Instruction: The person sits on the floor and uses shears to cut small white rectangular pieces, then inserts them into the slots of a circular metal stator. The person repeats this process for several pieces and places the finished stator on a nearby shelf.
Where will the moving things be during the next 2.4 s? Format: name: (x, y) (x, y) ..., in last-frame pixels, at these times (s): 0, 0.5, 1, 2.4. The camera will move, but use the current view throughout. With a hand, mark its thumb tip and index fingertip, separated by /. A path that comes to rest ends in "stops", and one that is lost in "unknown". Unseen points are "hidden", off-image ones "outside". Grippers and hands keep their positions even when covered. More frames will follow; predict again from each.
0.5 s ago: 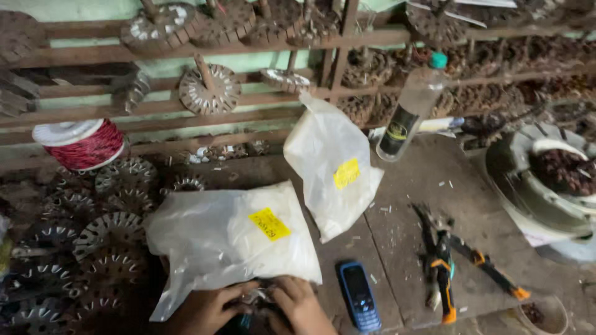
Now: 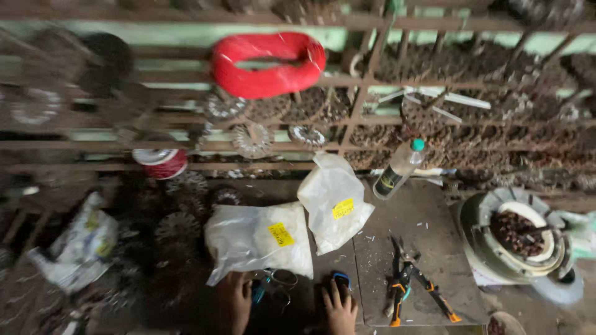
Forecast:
circular slotted metal stator: (328, 294) (335, 277) (349, 148) outside
left hand: (253, 279)/(247, 265) (250, 313)/(248, 305) (125, 111)/(117, 98) outside
right hand: (323, 299)/(322, 279) (330, 292)/(330, 272) (326, 157)/(337, 146) outside

